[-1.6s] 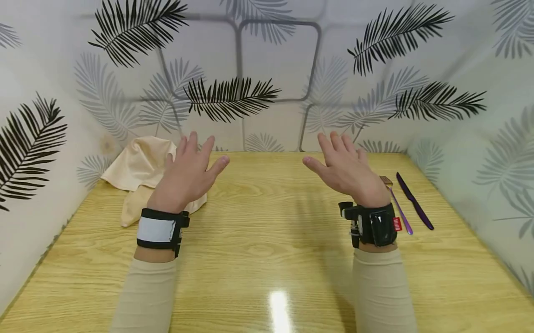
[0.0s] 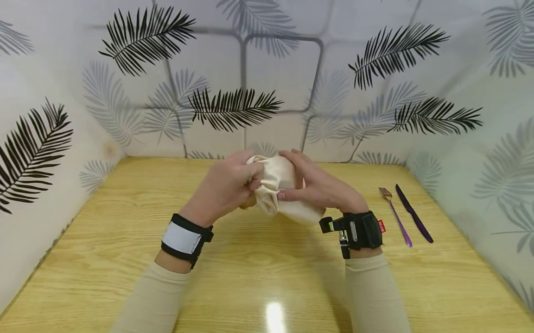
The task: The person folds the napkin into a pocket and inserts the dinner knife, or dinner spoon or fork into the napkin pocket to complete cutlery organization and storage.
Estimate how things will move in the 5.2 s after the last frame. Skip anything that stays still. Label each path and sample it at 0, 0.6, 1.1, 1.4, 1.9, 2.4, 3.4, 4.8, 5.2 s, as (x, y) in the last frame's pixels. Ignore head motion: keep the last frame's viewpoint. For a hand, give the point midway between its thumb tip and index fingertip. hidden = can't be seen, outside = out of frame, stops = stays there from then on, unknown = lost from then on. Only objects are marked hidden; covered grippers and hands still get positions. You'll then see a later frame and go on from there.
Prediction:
cream satin napkin: (277, 183) (277, 189) (275, 189) (270, 193) (274, 185) (277, 225) (275, 212) (246, 242) (248, 239)
left hand: (249, 184) (259, 170) (249, 160) (238, 154) (199, 139) (259, 223) (229, 226) (225, 228) (234, 226)
right hand: (278, 172) (295, 170) (309, 150) (322, 148) (365, 145) (314, 195) (322, 213) (280, 224) (277, 218)

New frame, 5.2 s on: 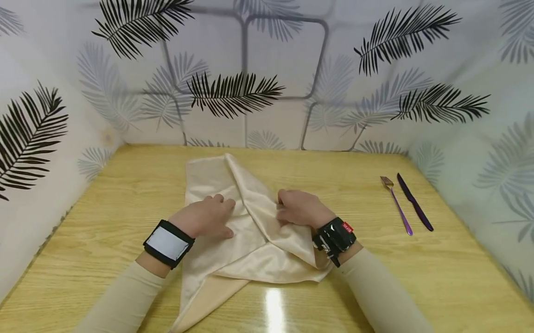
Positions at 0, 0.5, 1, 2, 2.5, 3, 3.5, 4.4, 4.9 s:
cream satin napkin: (250, 229) (264, 219) (266, 227) (267, 227) (266, 218) (263, 213) (266, 215) (272, 226) (272, 230)
left hand: (235, 216) (236, 218) (234, 223) (232, 208) (243, 221) (242, 218) (242, 220) (199, 285) (197, 296)
right hand: (278, 208) (320, 161) (316, 190) unknown

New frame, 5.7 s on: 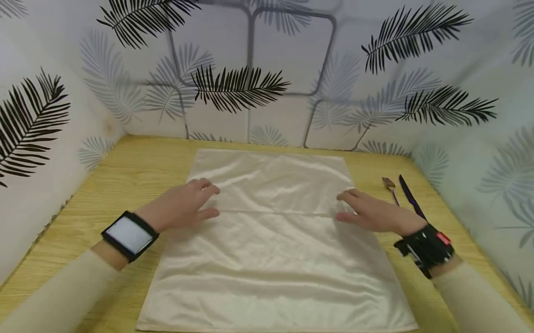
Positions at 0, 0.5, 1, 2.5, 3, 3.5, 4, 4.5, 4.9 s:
cream satin napkin: (274, 231) (274, 231) (274, 231) (276, 229) (275, 230) (273, 232) (273, 225) (274, 233) (278, 261)
left hand: (222, 201) (265, 172) (251, 171) (218, 157) (221, 157) (217, 161) (210, 148) (193, 190) (186, 267)
right hand: (331, 205) (274, 176) (300, 172) (336, 164) (331, 162) (333, 167) (342, 153) (374, 209) (374, 268)

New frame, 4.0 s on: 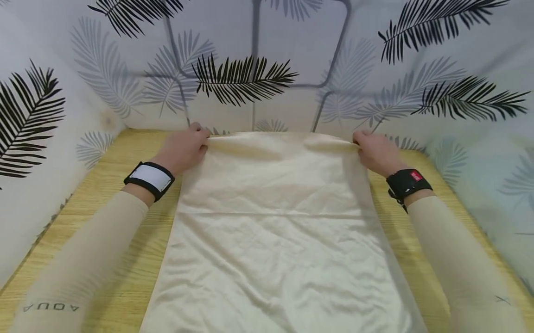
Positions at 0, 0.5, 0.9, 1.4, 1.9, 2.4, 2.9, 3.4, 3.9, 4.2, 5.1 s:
cream satin napkin: (279, 226) (280, 236) (284, 263) (276, 233) (272, 239) (272, 240) (273, 240) (274, 240) (274, 240) (274, 240) (276, 244)
left hand: (212, 144) (194, 191) (188, 270) (187, 240) (167, 255) (174, 282) (173, 277) (173, 275) (165, 280) (163, 279) (235, 238)
right hand: (353, 149) (386, 213) (383, 273) (372, 242) (384, 274) (382, 287) (382, 287) (386, 285) (389, 286) (393, 287) (338, 247)

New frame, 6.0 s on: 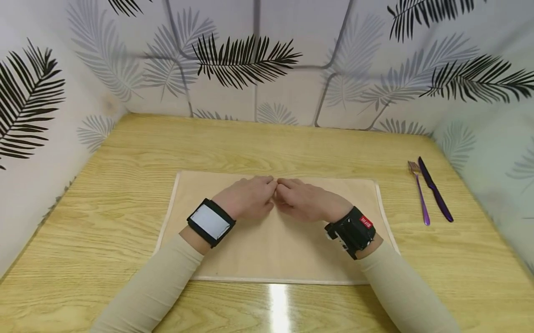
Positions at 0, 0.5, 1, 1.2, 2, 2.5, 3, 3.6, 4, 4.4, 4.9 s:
left hand: (273, 194) (259, 195) (218, 189) (213, 183) (276, 201) (265, 201) (251, 197) (223, 190) (220, 189) (278, 219) (392, 285)
right hand: (282, 200) (317, 204) (351, 192) (353, 185) (278, 201) (288, 205) (307, 201) (335, 196) (343, 192) (358, 179) (363, 180)

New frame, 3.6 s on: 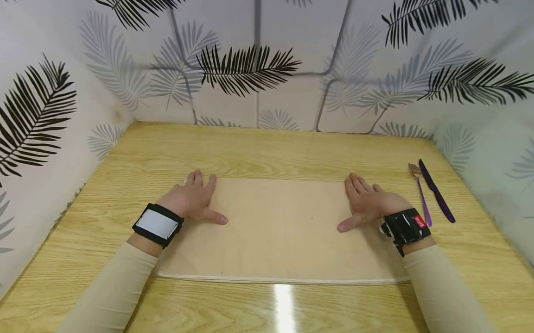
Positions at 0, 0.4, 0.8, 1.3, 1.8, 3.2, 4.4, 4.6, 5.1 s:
cream satin napkin: (281, 229) (281, 229) (281, 229) (281, 229) (282, 229) (290, 227) (318, 231) (296, 230) (279, 239)
left hand: (226, 194) (224, 193) (281, 221) (395, 285) (403, 274) (411, 250) (301, 245) (260, 248) (232, 262)
right hand: (337, 198) (344, 194) (359, 181) (364, 183) (364, 181) (368, 170) (311, 140) (280, 150) (246, 179)

